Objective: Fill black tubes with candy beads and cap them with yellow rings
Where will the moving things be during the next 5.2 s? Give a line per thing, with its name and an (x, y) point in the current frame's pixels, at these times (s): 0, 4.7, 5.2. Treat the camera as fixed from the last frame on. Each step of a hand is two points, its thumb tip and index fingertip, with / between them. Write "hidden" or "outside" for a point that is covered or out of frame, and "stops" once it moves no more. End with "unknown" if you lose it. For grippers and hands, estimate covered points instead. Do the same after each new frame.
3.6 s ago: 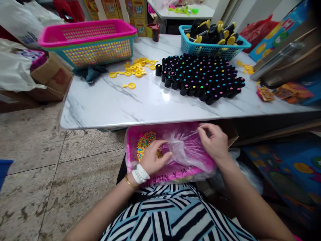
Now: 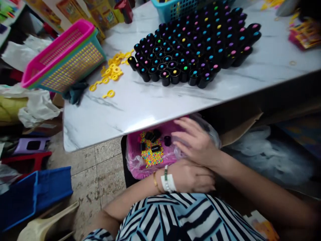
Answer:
pink basket lined with a plastic bag: (163, 149) (143, 149) (143, 149)

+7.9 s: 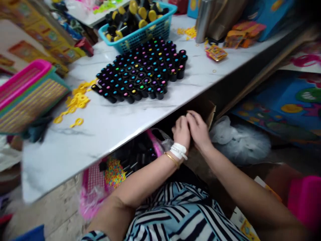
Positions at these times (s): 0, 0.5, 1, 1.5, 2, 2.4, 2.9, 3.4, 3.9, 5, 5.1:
pink basket lined with a plastic bag: (123, 171) (123, 171) (137, 174) (147, 177) (148, 173) (140, 179) (145, 163) (148, 161) (149, 162) (151, 167) (151, 167)
third handful of black tubes: (190, 134) (131, 169) (126, 176) hidden hidden hidden hidden hidden hidden hidden hidden
black tube with blue dot: hidden hidden hidden hidden hidden (107, 213) (127, 199) (125, 195) (122, 191) (120, 194) (114, 187)
left hand: (184, 118)/(188, 116) (133, 178)/(127, 158) (92, 186)/(75, 182) (95, 212)/(102, 201) outside/(105, 216) outside/(98, 227) (112, 220)/(110, 203) (111, 215)/(107, 198) (112, 213)/(113, 194) (112, 218)/(112, 198) (112, 216)/(114, 197)
right hand: (187, 117)/(186, 113) (132, 167)/(128, 155) (145, 176)/(126, 174) (150, 157)/(142, 151) (112, 206)/(109, 198) (110, 223)/(103, 215) (129, 206)/(123, 203) (127, 189)/(125, 189) (124, 199)/(120, 190) (121, 198)/(116, 191) (113, 195)/(107, 186)

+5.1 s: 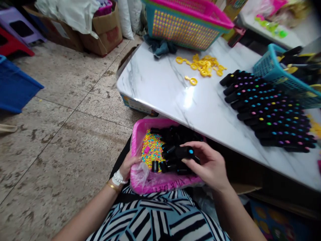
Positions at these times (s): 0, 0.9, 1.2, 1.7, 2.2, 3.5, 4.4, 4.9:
pink basket lined with a plastic bag: (170, 155) (169, 156) (172, 154) (167, 154) (164, 153) (164, 150) (163, 153) (162, 154)
black tube with blue dot: (185, 153) (224, 111) stops
small pink plastic piece: (146, 151) (146, 151) (149, 146) (153, 140) (202, 158) hidden hidden hidden
black tube with blue dot: hidden hidden hidden hidden hidden (150, 147) (212, 135) hidden
left hand: (142, 159)/(143, 145) (141, 159)/(143, 150) (140, 159)/(143, 146) (139, 159)/(141, 143) (137, 159)/(138, 146) (135, 160)/(138, 147) (134, 157)/(138, 148) (134, 157)/(136, 148)
right hand: (183, 158)/(184, 147) (184, 145)/(184, 147) (148, 155)/(147, 154) (152, 143)/(150, 142) (200, 161)/(202, 155) (151, 150)/(148, 144) (206, 140)/(214, 132) (210, 130)/(208, 120)

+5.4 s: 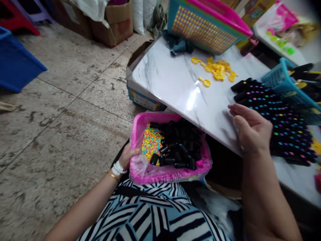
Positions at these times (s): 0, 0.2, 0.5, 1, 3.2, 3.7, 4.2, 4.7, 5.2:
pink basket lined with a plastic bag: (170, 149) (169, 148) (170, 148) (168, 147) hidden (217, 187) (220, 186) (224, 186) (218, 184)
black tube: hidden hidden (155, 127) (150, 140) hidden hidden hidden hidden hidden
black tube with pink dot: hidden hidden hidden hidden hidden hidden (193, 161) (193, 163) (244, 174)
right hand: (231, 119)/(233, 107) (178, 146)/(174, 140) (158, 131)/(159, 127) (153, 142)/(151, 141) (251, 187)/(245, 182) (198, 162)/(194, 149) (190, 166)/(192, 162) (191, 168)/(191, 164) (238, 179)/(234, 165)

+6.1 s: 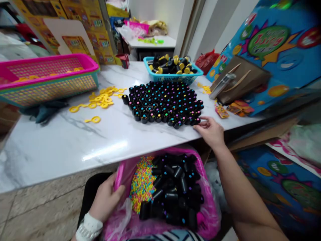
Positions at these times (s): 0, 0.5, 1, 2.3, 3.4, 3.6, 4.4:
pink basket lined with a plastic bag: (163, 194) (160, 198) (159, 201) (162, 197) (165, 185) (165, 183) (159, 197)
black tube with purple dot: hidden (157, 165) (144, 178) (144, 189) (212, 118) (202, 113) hidden
right hand: (196, 125)/(201, 119) (163, 171)/(158, 166) (144, 182)/(139, 175) (146, 188)/(139, 189) (209, 120)/(212, 115) (206, 116)/(210, 109) (154, 172)/(146, 171)

